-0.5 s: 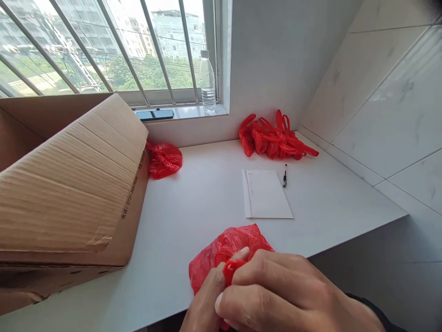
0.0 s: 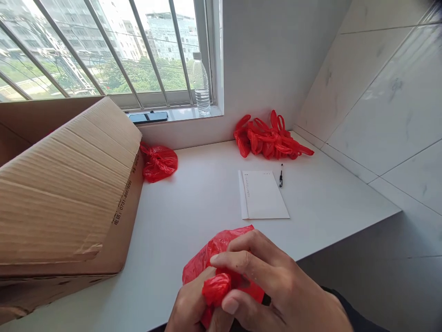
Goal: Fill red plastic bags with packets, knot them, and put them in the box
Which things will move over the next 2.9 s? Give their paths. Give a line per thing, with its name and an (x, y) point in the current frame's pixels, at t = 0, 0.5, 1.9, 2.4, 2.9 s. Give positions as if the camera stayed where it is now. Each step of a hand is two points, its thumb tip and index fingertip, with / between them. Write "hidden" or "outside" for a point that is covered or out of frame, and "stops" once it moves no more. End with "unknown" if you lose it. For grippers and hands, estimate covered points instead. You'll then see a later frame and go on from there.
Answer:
red plastic bag of packets: (218, 263) (209, 283) (224, 256) (235, 239) (223, 256)
right hand: (220, 303)/(212, 263) (235, 291)/(228, 288) (218, 264)/(211, 260) (227, 242)/(227, 237) (249, 228)/(246, 221)

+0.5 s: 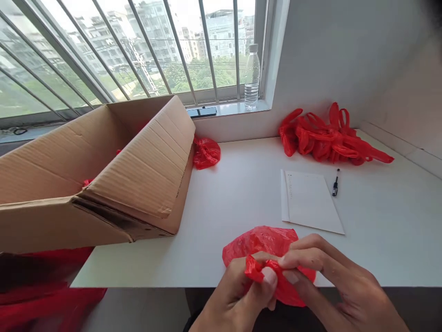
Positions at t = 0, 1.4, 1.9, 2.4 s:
red plastic bag of packets: (266, 258) (275, 241) (286, 229) (268, 242)
right hand: (288, 275)/(282, 269) (265, 247)/(257, 241) (272, 231)/(274, 226) (295, 224)/(290, 217)

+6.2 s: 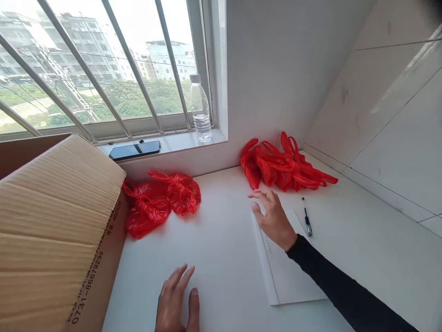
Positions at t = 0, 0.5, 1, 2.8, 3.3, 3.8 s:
red plastic bag of packets: (251, 166) (244, 187) outside outside outside outside
right hand: (257, 205)/(249, 199) (242, 216)/(239, 203) outside outside outside outside

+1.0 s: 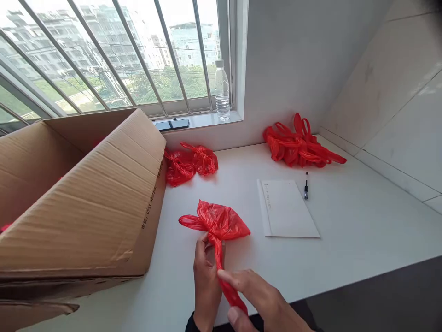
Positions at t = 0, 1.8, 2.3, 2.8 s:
red plastic bag of packets: (221, 223) (245, 275) (258, 264) (266, 275)
right hand: (233, 314)/(219, 274) (261, 257)/(261, 256) (299, 239)/(293, 249) (300, 254)/(292, 257)

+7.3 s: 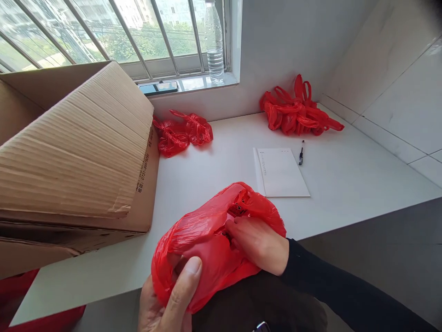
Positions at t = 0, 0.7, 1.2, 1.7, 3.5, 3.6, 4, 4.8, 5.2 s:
red plastic bag of packets: (214, 244) (217, 239) (225, 227) (219, 227) (224, 207) (239, 215) (244, 220) (239, 221) (234, 219)
right hand: (236, 235)/(232, 239) (243, 214)/(240, 214) (242, 212)/(236, 201) (226, 218)/(231, 205) (241, 210)/(240, 212) (244, 208)/(240, 209) (256, 211)/(249, 216) (249, 210)/(246, 214) (246, 210)/(243, 212)

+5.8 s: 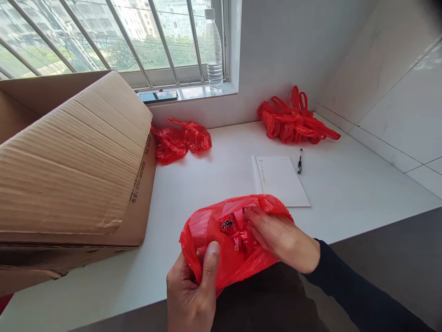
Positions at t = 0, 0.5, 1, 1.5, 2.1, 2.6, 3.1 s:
red plastic bag of packets: (233, 240) (233, 241) (234, 243) (239, 240) (238, 249) (245, 250) (243, 241)
left hand: (217, 243)/(217, 256) (217, 250)/(219, 258) (216, 248)/(219, 264) (220, 249)/(222, 271) (223, 260)/(226, 281) (230, 263)/(231, 289) (231, 254)/(231, 279)
right hand: (257, 228)/(244, 221) (253, 246)/(242, 232) (251, 233)/(245, 230) (257, 223)/(251, 226) (261, 223)/(250, 221) unknown

